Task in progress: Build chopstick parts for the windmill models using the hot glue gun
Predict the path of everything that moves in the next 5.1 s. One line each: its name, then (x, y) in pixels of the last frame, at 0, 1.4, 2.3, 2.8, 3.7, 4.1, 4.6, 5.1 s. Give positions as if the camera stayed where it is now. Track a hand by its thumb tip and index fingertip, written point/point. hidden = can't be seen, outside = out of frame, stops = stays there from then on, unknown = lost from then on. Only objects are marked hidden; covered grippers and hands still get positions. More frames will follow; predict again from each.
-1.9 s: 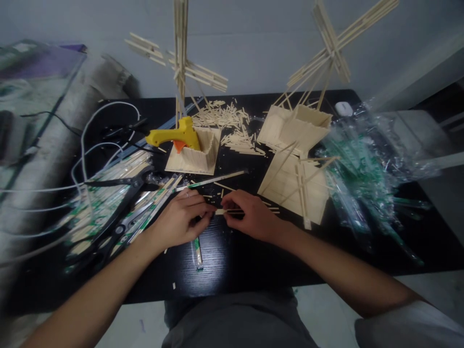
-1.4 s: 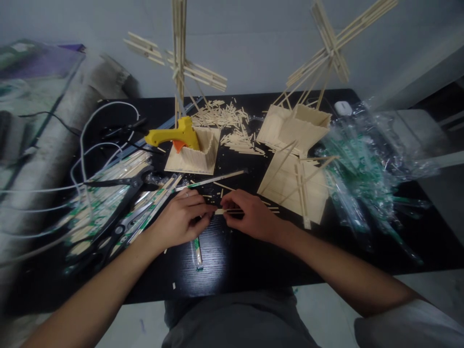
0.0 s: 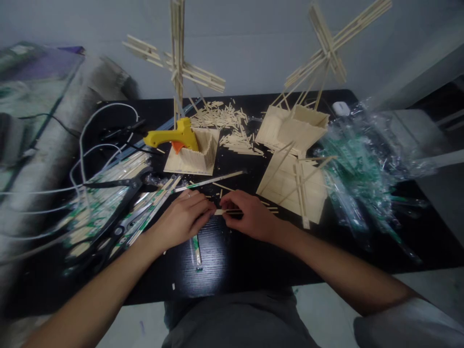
chopstick blade assembly: (244, 211) (243, 211) (245, 211) (243, 212) (233, 198) (225, 201) (222, 217) (222, 209)
left hand: (210, 213)/(212, 212) (208, 206)/(208, 208) (212, 216)/(214, 209) (212, 216)/(213, 208) (205, 210)/(208, 198) (198, 198)/(201, 192) (209, 210)/(215, 206) (207, 211)/(209, 201)
right hand: (227, 214)/(221, 209) (226, 214)/(221, 209) (226, 214)/(221, 208) (233, 214)/(225, 205) (231, 199)/(239, 189) (226, 206)/(232, 201) (222, 221)/(217, 215) (226, 214)/(224, 212)

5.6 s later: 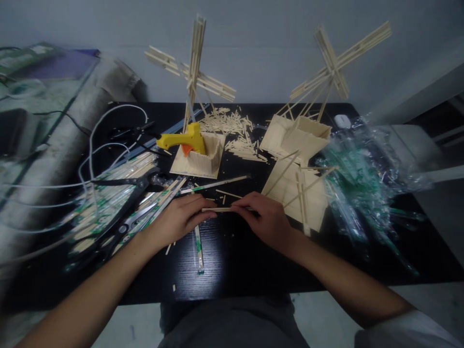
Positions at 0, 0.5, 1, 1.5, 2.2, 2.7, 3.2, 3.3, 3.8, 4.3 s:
chopstick blade assembly: (226, 210) (229, 209) (232, 206) (233, 216) (234, 213) (237, 220) (238, 216) (237, 215) (238, 214) (240, 210)
left hand: (209, 216)/(215, 208) (208, 210)/(216, 201) (207, 204)/(209, 202) (212, 213)/(214, 211) (204, 200)/(203, 205) (206, 204)/(205, 202) (204, 202)/(200, 203) (205, 202)/(199, 203) (206, 203)/(203, 204) (209, 206)/(207, 204)
right hand: (234, 208)/(232, 209) (247, 193)/(246, 197) (263, 189)/(260, 188) (249, 201)/(245, 194) (230, 216)/(226, 213) (233, 222)/(230, 221) (232, 220)/(229, 219) (232, 218)/(230, 219) (233, 218)/(229, 219) (235, 213)/(230, 213)

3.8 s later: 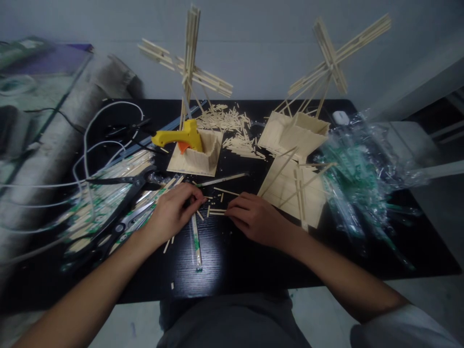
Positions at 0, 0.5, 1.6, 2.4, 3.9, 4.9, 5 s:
left hand: (203, 201)/(200, 202) (207, 204)/(204, 202) (203, 215)/(202, 215) (203, 218)/(205, 214) (206, 223)/(206, 213) stops
right hand: (230, 216)/(227, 217) (233, 211)/(228, 211) (229, 216)/(227, 216) (219, 220)/(215, 219) (218, 218)/(217, 221) (219, 218)/(221, 222) (219, 218)/(221, 222)

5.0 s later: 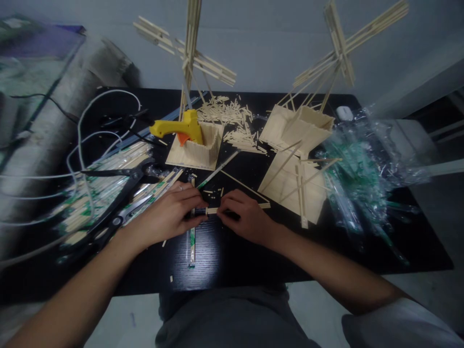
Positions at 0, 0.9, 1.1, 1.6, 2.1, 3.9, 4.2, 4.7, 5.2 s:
yellow hot glue gun: (182, 128) (182, 128) (182, 128) (182, 128) (182, 128) hidden (156, 189) (167, 203) (167, 204)

